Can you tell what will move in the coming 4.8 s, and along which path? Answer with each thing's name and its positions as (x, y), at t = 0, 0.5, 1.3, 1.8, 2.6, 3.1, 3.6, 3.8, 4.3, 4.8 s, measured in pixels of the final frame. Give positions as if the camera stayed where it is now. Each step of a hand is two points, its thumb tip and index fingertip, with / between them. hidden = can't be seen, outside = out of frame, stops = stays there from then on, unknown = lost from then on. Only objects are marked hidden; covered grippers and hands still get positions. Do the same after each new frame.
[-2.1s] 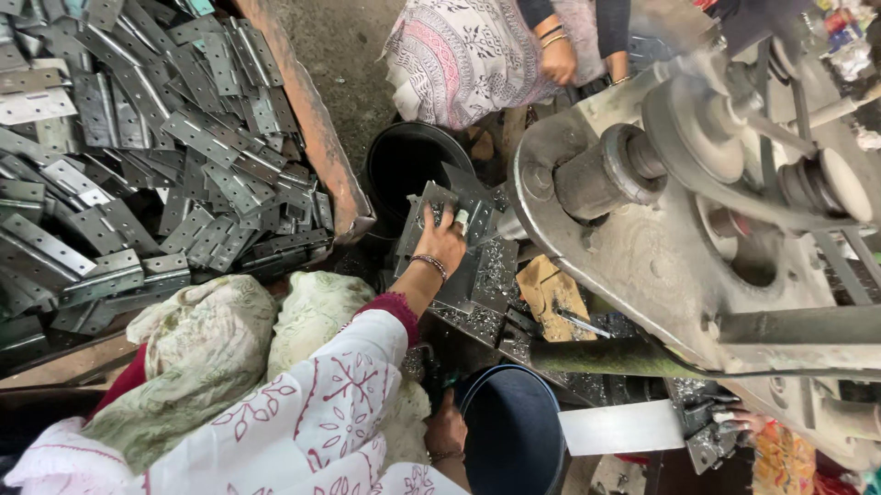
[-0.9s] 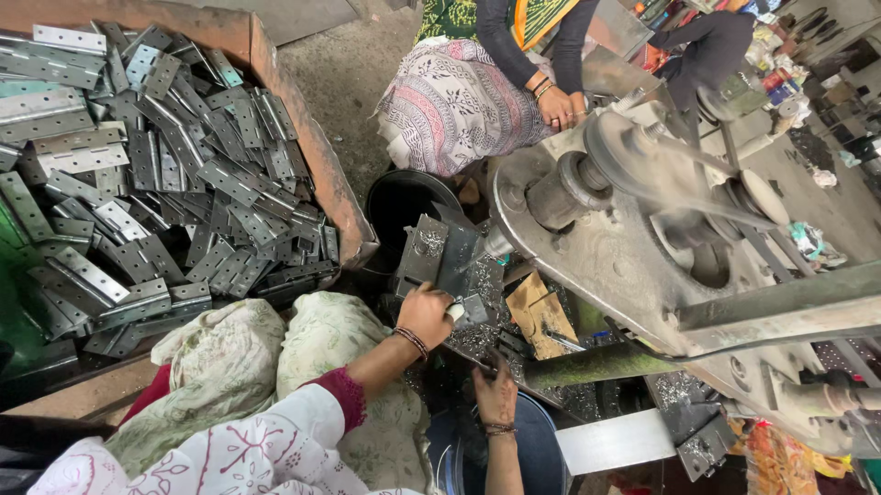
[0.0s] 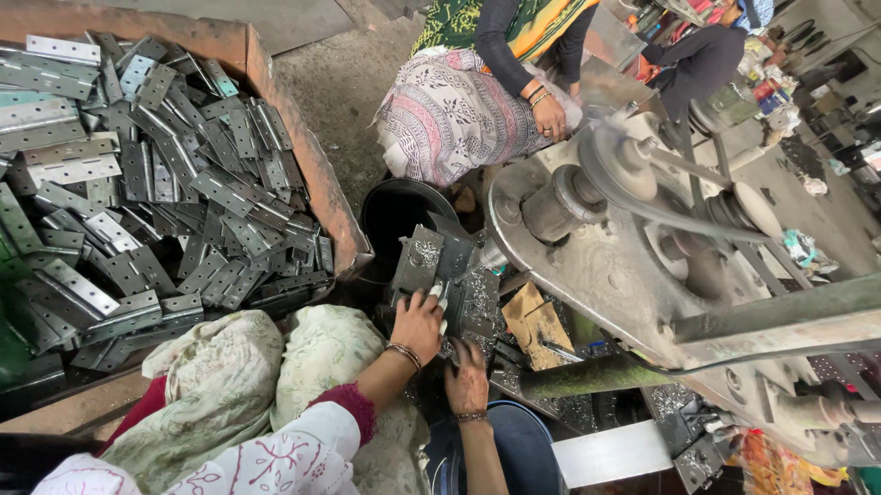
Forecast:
steel hinge: (452, 313) (452, 297) (452, 269) (454, 259) (453, 260) (454, 262) (449, 253) stops
steel hinge: hidden hidden hidden hidden hidden hidden hidden hidden (231, 270) (277, 234)
dark drill press lever handle: (443, 430) (447, 409) (435, 423) (437, 425) (442, 420) (433, 415) (453, 409) (454, 410) (451, 410) (446, 407)
left hand: (442, 330)/(444, 301) (444, 327)/(440, 315) (447, 307)/(445, 290) (447, 291)/(444, 279) (449, 290)/(445, 280) (446, 292)/(445, 277) (294, 249)/(297, 228) (257, 292)/(237, 257) (256, 283)/(211, 244) (276, 246)/(272, 207)
right hand: (447, 358)/(451, 329) (438, 438)/(461, 401) (437, 444)/(460, 406) (430, 444)/(457, 413) (428, 446)/(454, 413) (427, 439)/(458, 409) (445, 431)/(470, 397) (450, 432)/(474, 402) (449, 431)/(476, 402) (438, 428)/(464, 399)

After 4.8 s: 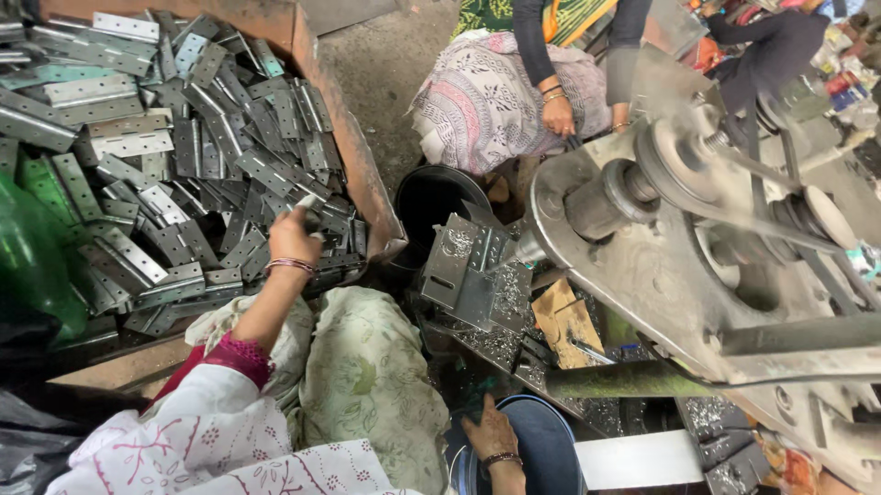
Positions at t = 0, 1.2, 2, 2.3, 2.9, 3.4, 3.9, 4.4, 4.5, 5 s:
steel hinge: (317, 216) (476, 293) (479, 265) (486, 257) (489, 250) (477, 279) (476, 302) (515, 315) (498, 315) (480, 303)
dark drill press lever handle: (472, 399) (464, 412) (457, 411) (467, 410) (457, 414) (467, 406) (471, 400) (477, 421) (477, 421) (473, 400)
left hand: (315, 228)/(314, 189) (477, 322)/(478, 312) (472, 304)/(471, 290) (476, 287)/(474, 276) (482, 271)/(480, 259) (469, 308)/(466, 294) (468, 335)/(465, 325) (492, 297)/(499, 279) (469, 288)/(474, 261) (468, 322)/(463, 308)
right hand: (461, 418)/(489, 392) (444, 436)/(472, 406) (449, 436)/(473, 404) (443, 435)/(469, 407) (449, 429)/(479, 404) (453, 425)/(481, 397) (461, 403)/(486, 383) (518, 325)/(527, 323) (507, 324)/(517, 316) (462, 406)/(487, 377)

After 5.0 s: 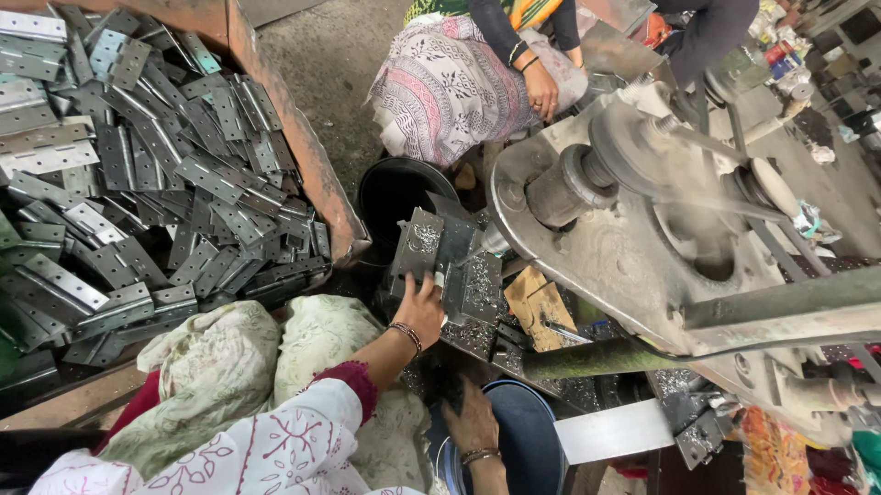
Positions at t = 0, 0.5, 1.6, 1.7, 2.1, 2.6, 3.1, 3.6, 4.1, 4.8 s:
steel hinge: (452, 294) (449, 278) (455, 247) (454, 248) (456, 242) (456, 245) (455, 236) stops
dark drill press lever handle: (452, 392) (439, 403) (440, 405) (441, 407) (440, 408) (449, 404) (449, 404) (461, 402) (464, 400) (449, 395)
left hand: (441, 315)/(435, 301) (439, 306)/(436, 289) (445, 289)/(441, 276) (445, 290)/(441, 278) (446, 276)/(444, 264) (448, 282)/(443, 268) (441, 256)/(435, 238) (255, 214)/(195, 208) (264, 220)/(196, 211) (192, 200)/(183, 164)
right hand: (441, 399)/(464, 367) (426, 426)/(454, 390) (436, 428)/(463, 394) (434, 431)/(460, 397) (433, 428)/(461, 393) (433, 427)/(459, 395) (438, 422)/(465, 387) (454, 415)/(479, 382) (447, 413)/(475, 373) (440, 410)/(464, 385)

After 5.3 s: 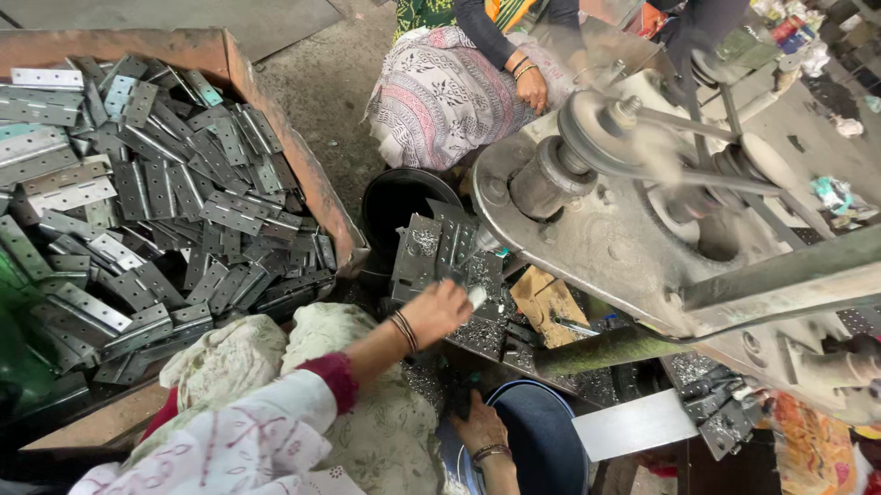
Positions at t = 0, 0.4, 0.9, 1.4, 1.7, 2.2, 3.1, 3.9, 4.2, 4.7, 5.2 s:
steel hinge: (461, 297) (448, 292) (456, 285) (457, 273) (456, 264) (460, 251) (459, 284) (492, 323) (464, 301) (464, 294) (465, 288)
dark drill press lever handle: (460, 400) (461, 401) (455, 411) (461, 407) (461, 408) (456, 411) (465, 401) (473, 415) (473, 415) (469, 395) (459, 407)
left hand: (452, 313)/(472, 299) (452, 326)/(462, 300) (454, 308)/(454, 289) (456, 294)/(450, 281) (451, 293)/(444, 282) (448, 278)/(447, 267) (445, 303)/(441, 288) (473, 315)/(478, 309) (437, 288)/(442, 256) (450, 316)/(445, 300) (455, 313)/(451, 302)
right hand: (450, 415)/(477, 386) (453, 423)/(477, 391) (449, 427)/(476, 393) (447, 428)/(473, 397) (451, 428)/(472, 404) (448, 438)/(472, 403) (456, 423)/(480, 391) (482, 343)/(490, 328) (475, 319)/(481, 307) (459, 408)/(479, 368) (455, 431)/(478, 398)

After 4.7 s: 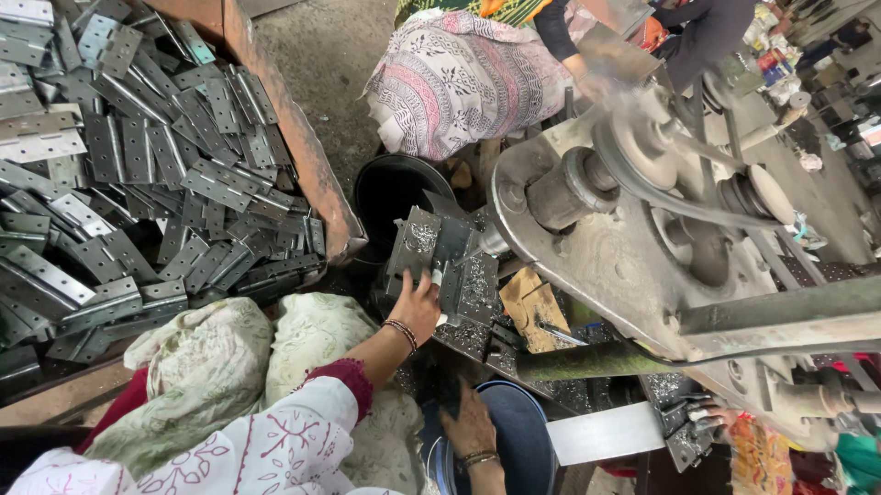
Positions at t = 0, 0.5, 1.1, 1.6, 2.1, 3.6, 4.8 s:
steel hinge: (449, 290) (450, 285) (448, 274) (449, 255) (448, 251) (454, 235) (454, 235)
steel hinge: hidden hidden hidden hidden hidden (234, 229) (437, 289)
dark drill press lever handle: (449, 395) (436, 406) (435, 405) (433, 408) (430, 405) (452, 403) (440, 400)
left hand: (437, 313)/(432, 297) (442, 311)/(438, 299) (444, 303)/(438, 293) (443, 291)/(438, 279) (443, 295)/(440, 281) (254, 219)/(204, 201) (434, 320)/(437, 300)
right hand: (435, 406)/(459, 367) (428, 428)/(454, 396) (424, 428)/(450, 392) (428, 426)/(453, 393) (425, 429)/(450, 393) (442, 420)/(468, 388) (428, 418)/(454, 388)

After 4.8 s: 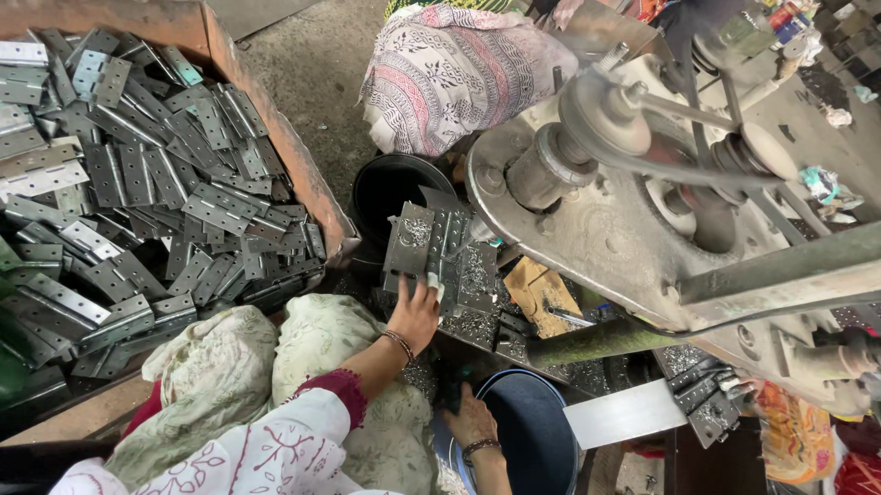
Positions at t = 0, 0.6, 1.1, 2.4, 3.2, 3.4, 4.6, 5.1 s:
steel hinge: (439, 282) (442, 269) (446, 263) (449, 235) (445, 274) (439, 296) (435, 298) (441, 285)
left hand: (438, 313)/(440, 292) (436, 299)/(433, 283) (443, 292)/(439, 282) (442, 260)/(440, 251) (434, 299)/(430, 286) (430, 326)/(428, 315) (433, 315)/(429, 292) (433, 307)/(425, 292)
right hand: (443, 411)/(468, 379) (435, 417)/(459, 381) (448, 414)/(469, 383) (437, 418)/(457, 391) (436, 410)/(463, 379) (436, 408)/(462, 376) (429, 335)/(442, 296) (436, 425)/(463, 385)

